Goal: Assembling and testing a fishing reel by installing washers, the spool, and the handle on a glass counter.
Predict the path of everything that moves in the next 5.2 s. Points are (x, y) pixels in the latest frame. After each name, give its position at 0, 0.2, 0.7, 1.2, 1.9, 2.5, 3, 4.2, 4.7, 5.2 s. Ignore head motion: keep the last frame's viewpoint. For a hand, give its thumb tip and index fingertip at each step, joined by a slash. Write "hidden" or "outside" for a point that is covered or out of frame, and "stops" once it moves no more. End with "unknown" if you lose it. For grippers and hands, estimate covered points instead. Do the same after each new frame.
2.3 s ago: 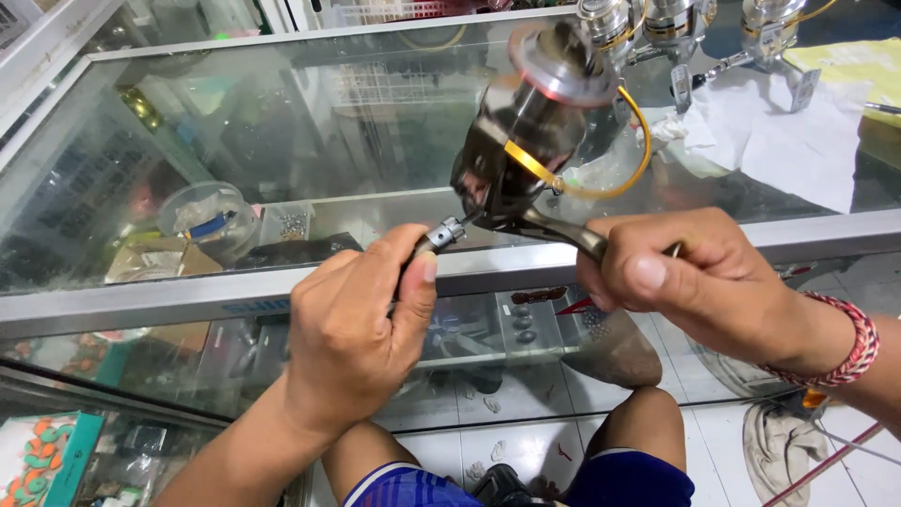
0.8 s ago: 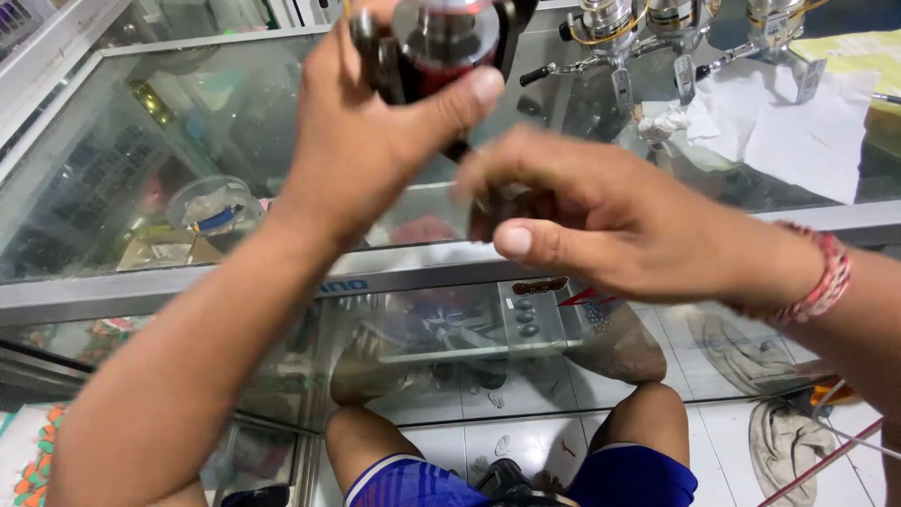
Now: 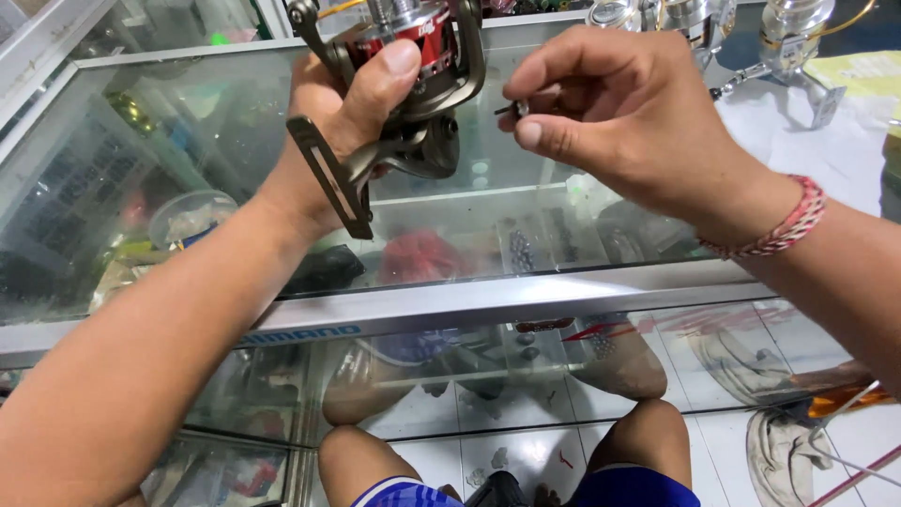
red and bronze spinning reel with gold bail: (401, 82) (415, 93) (434, 86) (455, 107) (457, 118) (455, 112) (454, 113) (446, 102) stops
small silver handle screw cap: (517, 108) (496, 129) (500, 130) hidden hidden hidden hidden (488, 157) hidden hidden
left hand: (413, 52)/(418, 81) (425, 69)/(442, 80) (464, 110)/(447, 48) (487, 145)/(430, 83) (493, 163)/(432, 95) (492, 150)/(436, 74) (489, 148)/(455, 70) (479, 129)/(443, 73) (485, 140)/(444, 80) (483, 134)/(438, 73)
right hand: (515, 132)/(515, 97) (491, 151)/(503, 111) (493, 152)/(513, 122) (495, 163)/(505, 134) (498, 172)/(516, 173) (497, 170)/(484, 143) (497, 175)/(518, 216) (490, 174)/(512, 150) (492, 163)/(507, 199) (482, 188)/(469, 123)

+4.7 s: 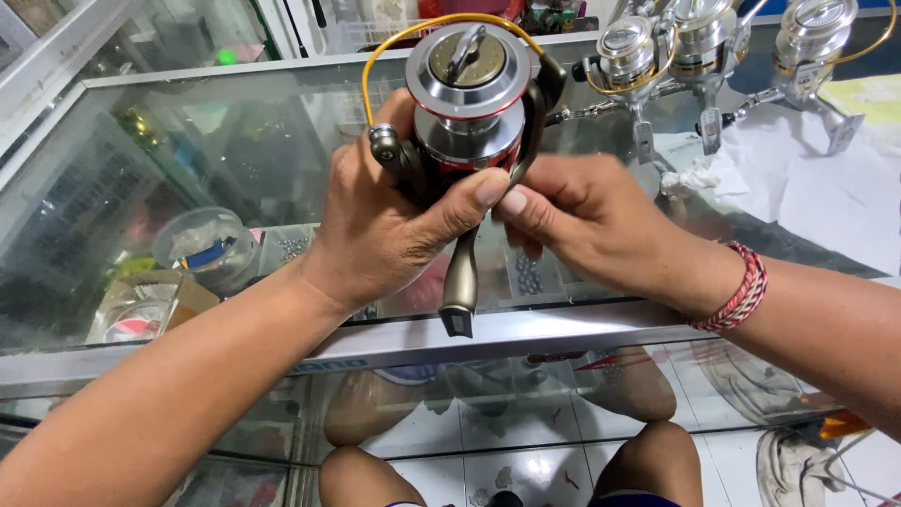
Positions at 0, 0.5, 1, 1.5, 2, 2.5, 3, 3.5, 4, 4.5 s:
left hand: (496, 181)/(453, 118) (494, 174)/(447, 109) (502, 180)/(452, 113) (493, 176)/(445, 98) (494, 180)/(441, 118) (496, 181)/(439, 117) (498, 184)/(456, 110) (500, 182)/(464, 134) (499, 176)/(457, 134) (502, 178)/(456, 125)
right hand: (502, 201)/(517, 236) (491, 224)/(478, 158) (489, 264)/(489, 223) (494, 236)/(468, 140) (494, 243)/(464, 161) (495, 243)/(469, 139) (494, 233)/(476, 203) (495, 215)/(474, 184) (490, 224)/(486, 193) (492, 219)/(481, 177)

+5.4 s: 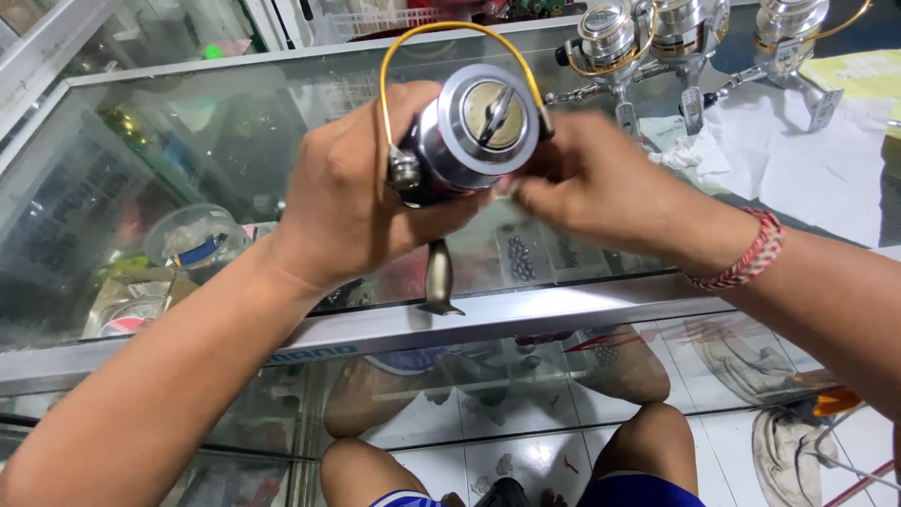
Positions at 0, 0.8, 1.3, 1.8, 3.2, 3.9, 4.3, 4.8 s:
red and bronze spinning reel with gold bail: (458, 152) (442, 163) stops
left hand: (486, 190)/(451, 104) (444, 208)/(436, 149) (461, 223)/(444, 161) (460, 226)/(449, 156) (464, 229)/(449, 153) (460, 230)/(449, 147) (463, 228)/(447, 154) (466, 226)/(452, 153)
right hand: (497, 189)/(497, 191) (533, 139)/(507, 129) (538, 179)/(485, 144) (505, 151)/(515, 139) (557, 167)/(497, 150) (517, 262)/(486, 203) (509, 144)/(526, 140) (520, 147)/(509, 97)

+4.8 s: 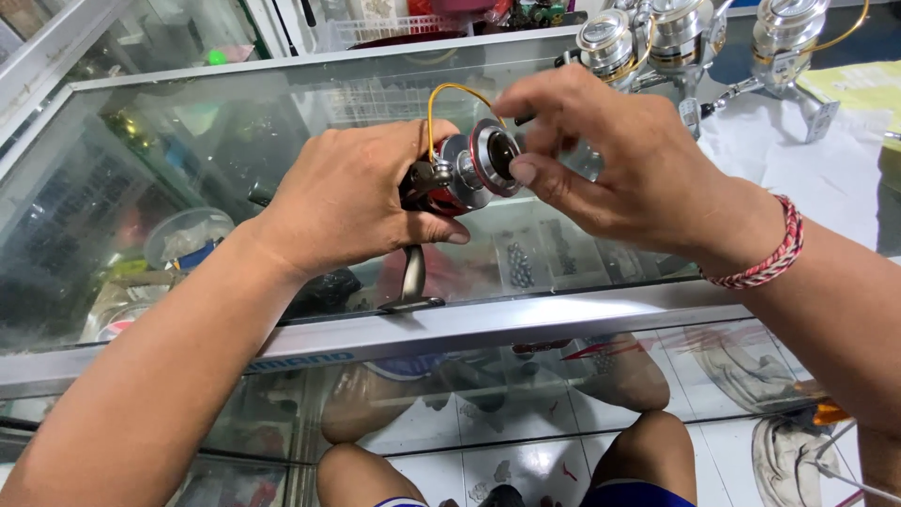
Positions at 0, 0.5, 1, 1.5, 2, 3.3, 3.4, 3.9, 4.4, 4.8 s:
red and bronze spinning reel with gold bail: (448, 177) (451, 176) (447, 176) (448, 179) (418, 91) (622, 154) (649, 127) (632, 169) (592, 222) (636, 171)
left hand: (466, 236)/(452, 164) (471, 236)/(454, 160) (474, 242)/(449, 161) (469, 235)/(449, 160) (464, 126)/(397, 54) (448, 254)/(400, 223) (488, 309)/(459, 266) (407, 236)/(389, 208) (497, 343)/(473, 302) (461, 344)/(434, 324)
right hand: (520, 160)/(509, 111) (506, 187)/(495, 120) (501, 211)/(489, 110) (508, 221)/(476, 139) (530, 280)/(448, 210) (799, 300)/(822, 349) (803, 283)/(820, 348) (802, 363)/(834, 379) (684, 371)/(739, 410) (746, 371)/(763, 414)

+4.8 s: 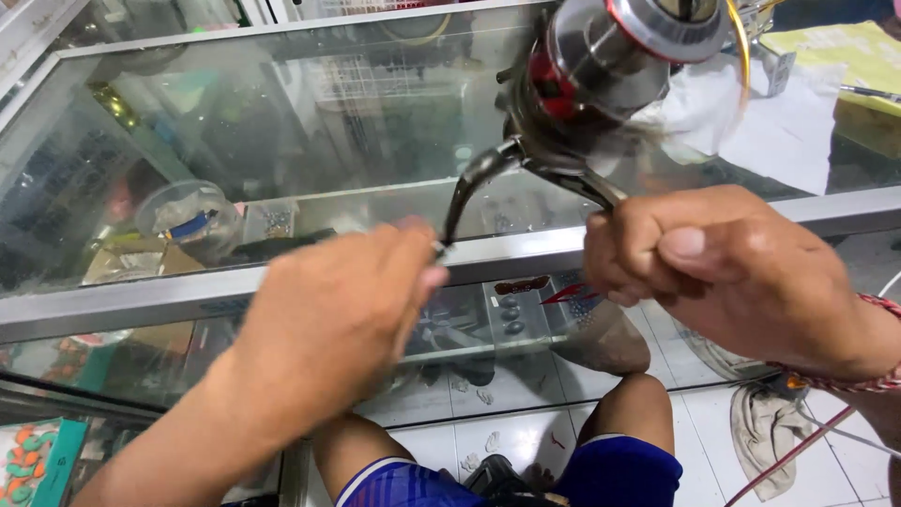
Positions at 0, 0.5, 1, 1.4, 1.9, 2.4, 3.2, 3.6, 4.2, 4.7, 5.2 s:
red and bronze spinning reel with gold bail: (588, 85) (560, 108) (583, 69) (569, 100) (561, 109) (527, 128) (562, 80) (581, 65) (562, 74) (536, 127) (575, 54)
left hand: (440, 267)/(416, 252) (475, 233)/(465, 195) (494, 305)/(471, 276) (420, 239)/(393, 231) (390, 178)/(375, 145) (445, 249)/(428, 213) (492, 303)/(464, 285) (476, 320)/(439, 312) (473, 332)/(473, 329) (385, 128)/(381, 123) (456, 248)/(449, 209)
right hand: (674, 242)/(693, 290) (631, 233)/(681, 274) (671, 218)/(696, 268) (694, 228)/(713, 290) (641, 270)/(710, 299) (597, 239)/(644, 301) (633, 202)/(667, 280) (702, 188)/(726, 271) (641, 185)/(675, 253) (640, 231)/(686, 293) (653, 176)/(686, 237)

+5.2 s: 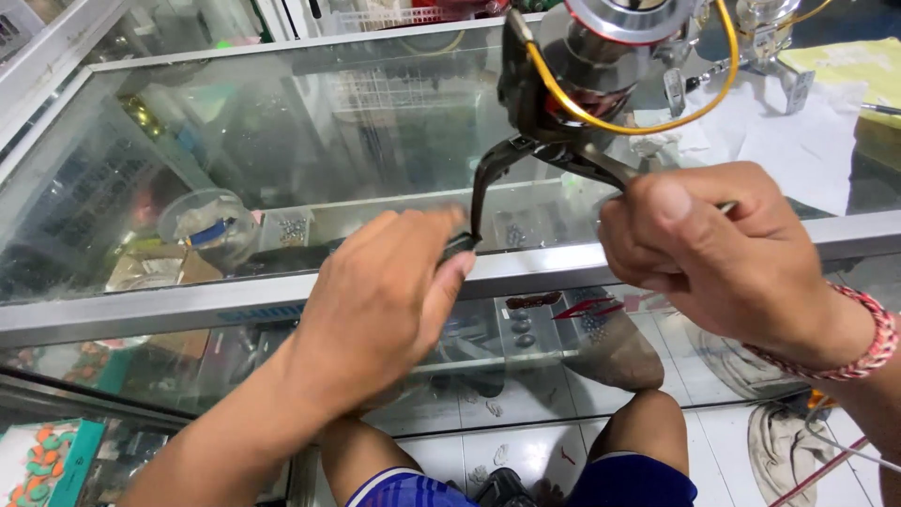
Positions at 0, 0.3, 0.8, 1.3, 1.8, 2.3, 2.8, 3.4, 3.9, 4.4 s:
red and bronze spinning reel with gold bail: (584, 79) (539, 114) (546, 88) (556, 110) (549, 118) (551, 128) (584, 102) (594, 88) (526, 98) (479, 98)
left hand: (465, 264)/(459, 226) (481, 192)/(458, 120) (478, 177)/(469, 135) (482, 191)/(457, 181) (515, 192)/(507, 162) (501, 214)/(483, 200) (498, 287)/(489, 264) (447, 252)/(427, 248) (548, 194)/(511, 23) (496, 157)/(503, 89)
right hand: (660, 201)/(695, 261) (598, 225)/(630, 286) (590, 205)/(622, 263) (579, 225)/(609, 286) (552, 250)/(585, 300) (636, 235)/(665, 291) (634, 210)/(665, 275) (609, 223)/(635, 278) (547, 245)/(560, 291) (565, 260)/(519, 246)

